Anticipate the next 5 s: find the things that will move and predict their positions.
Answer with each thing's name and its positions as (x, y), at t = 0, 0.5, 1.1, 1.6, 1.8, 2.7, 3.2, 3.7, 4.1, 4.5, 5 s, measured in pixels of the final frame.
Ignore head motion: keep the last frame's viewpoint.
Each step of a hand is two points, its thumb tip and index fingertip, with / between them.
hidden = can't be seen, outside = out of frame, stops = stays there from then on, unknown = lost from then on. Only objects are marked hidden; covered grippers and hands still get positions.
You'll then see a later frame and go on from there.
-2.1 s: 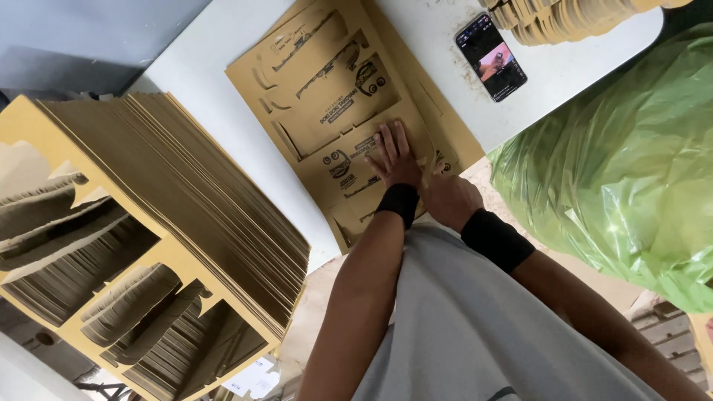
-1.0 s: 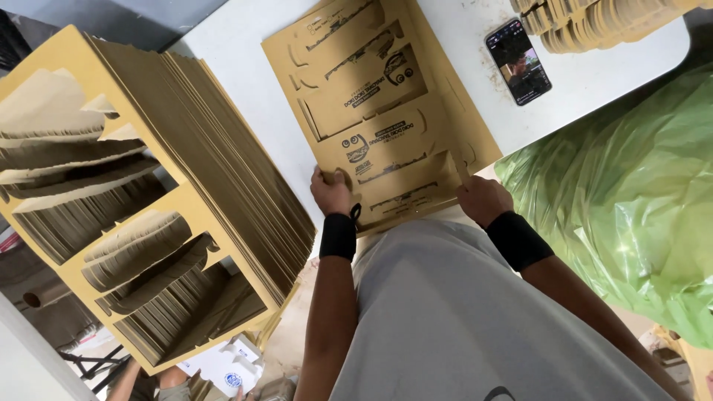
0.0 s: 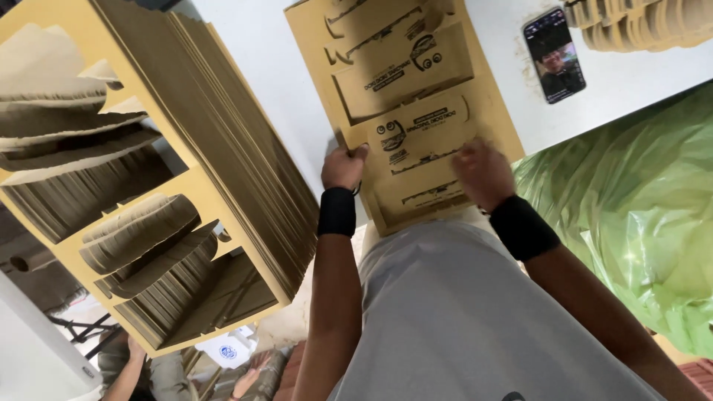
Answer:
left hand: (367, 147)/(357, 153) (362, 148)/(352, 161) (353, 132)/(351, 159) (372, 153)/(367, 170) (361, 146)/(353, 163) (363, 168)/(348, 162) (362, 170)/(349, 162) (371, 183)/(352, 162) (368, 164)/(357, 163) (360, 159)/(352, 163) (364, 164)/(358, 170)
right hand: (451, 160)/(469, 156) (372, 148)/(390, 159) (373, 145)/(391, 156) (399, 171)/(412, 171) (384, 153)/(398, 163) (399, 160)/(407, 175) (385, 167)/(396, 183) (381, 178)/(396, 185) (372, 167)/(391, 178) (368, 162)/(381, 171) (378, 174)/(390, 171)

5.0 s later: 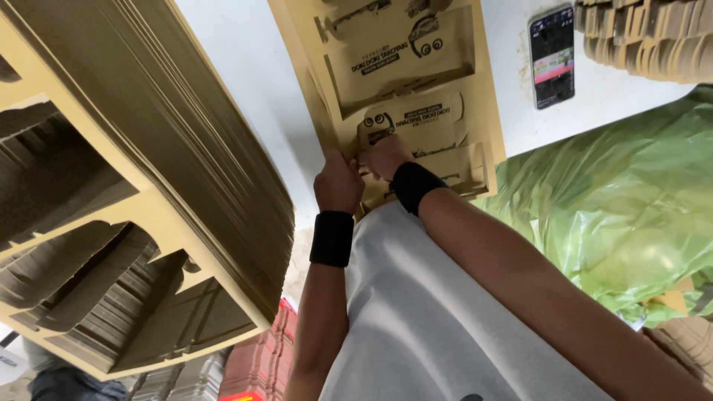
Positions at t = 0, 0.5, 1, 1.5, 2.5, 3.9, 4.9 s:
left hand: (352, 161)/(344, 167) (362, 181)/(346, 177) (362, 185)/(348, 189) (365, 176)/(366, 190) (370, 177)/(367, 188) (364, 160)/(353, 163) (367, 152)/(342, 151)
right hand: (364, 171)/(380, 172) (357, 162)/(371, 170) (354, 159)/(370, 168) (361, 159)/(373, 166) (353, 158)/(368, 170) (378, 186)/(399, 189) (370, 140)/(391, 157)

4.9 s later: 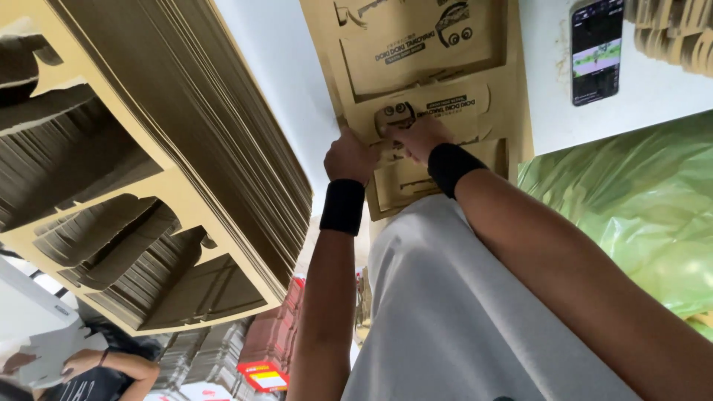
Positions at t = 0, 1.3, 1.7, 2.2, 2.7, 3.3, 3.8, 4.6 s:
stack of printed die-cut cardboard sheets: (417, 69) (412, 68) (414, 67) (416, 75) (428, 79) (415, 69) stops
left hand: (381, 143)/(358, 140) (368, 146)/(343, 130) (367, 148)/(352, 134) (376, 150)/(351, 134) (425, 169)/(406, 140) (369, 150)/(349, 140) (364, 148)/(345, 134) (370, 151)/(349, 142)
right hand: (386, 130)/(406, 148) (380, 128)/(392, 141) (377, 127)/(397, 146) (377, 135)/(394, 150) (409, 165)/(412, 166) (513, 125)/(519, 116) (487, 112)/(508, 108) (486, 113)/(507, 88)

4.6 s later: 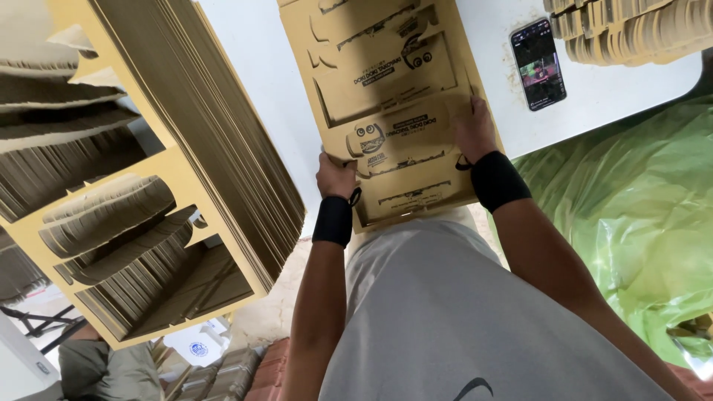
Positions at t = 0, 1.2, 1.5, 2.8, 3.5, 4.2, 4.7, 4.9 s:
left hand: (354, 163)/(336, 158) (448, 114)/(383, 90) (453, 111)/(381, 91) (444, 110)/(376, 87) (459, 133)/(395, 103) (458, 137)/(388, 107) (466, 130)/(396, 103) (465, 129)/(395, 104)
right hand: (451, 118)/(466, 99) (459, 112)/(464, 109) (432, 106)/(450, 114) (460, 115)/(469, 110) (459, 148)/(470, 136) (464, 149)/(469, 142) (459, 139)/(461, 134) (460, 140)/(463, 133)

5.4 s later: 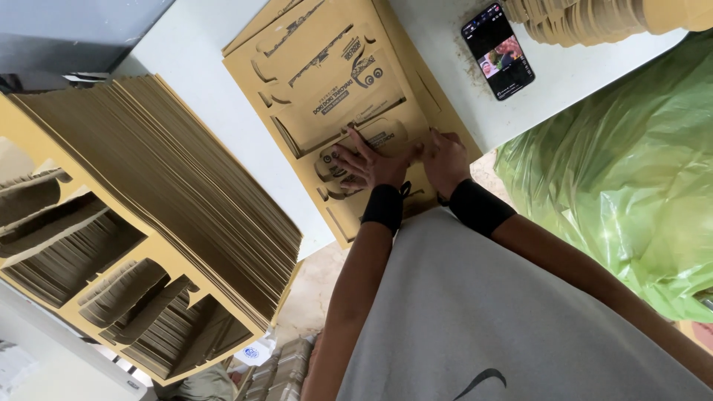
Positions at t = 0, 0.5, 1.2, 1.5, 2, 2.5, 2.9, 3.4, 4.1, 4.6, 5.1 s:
right hand: (428, 145)/(432, 129) (425, 142)/(431, 137) (429, 137)/(433, 140) (419, 147)/(424, 145) (427, 150)/(430, 150) (428, 154)/(431, 136) (427, 152)/(433, 137) (428, 138)/(432, 133) stops

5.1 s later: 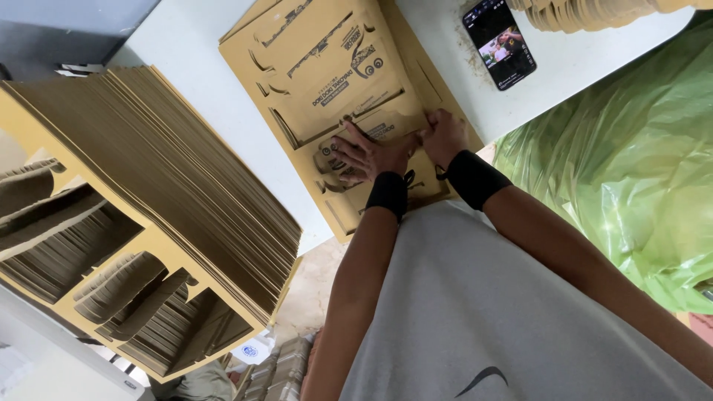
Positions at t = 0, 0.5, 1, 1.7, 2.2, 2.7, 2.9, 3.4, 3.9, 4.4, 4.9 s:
left hand: (421, 132)/(342, 121) (421, 128)/(341, 124) (413, 131)/(338, 124) (412, 138)/(344, 117) (410, 138)/(342, 120) (411, 153)/(352, 119) (402, 168)/(370, 120) (422, 161)/(369, 119) (418, 167)/(371, 118) (390, 126)/(330, 123) (391, 125)/(322, 121)
right hand: (425, 129)/(430, 121) (423, 129)/(430, 123) (426, 132)/(431, 119) (422, 130)/(433, 118) (415, 133)/(424, 123) (428, 140)/(435, 140) (420, 142)/(426, 142) (425, 129)/(424, 144) (413, 135)/(425, 145) (406, 121)/(427, 106) (405, 121)/(409, 123)

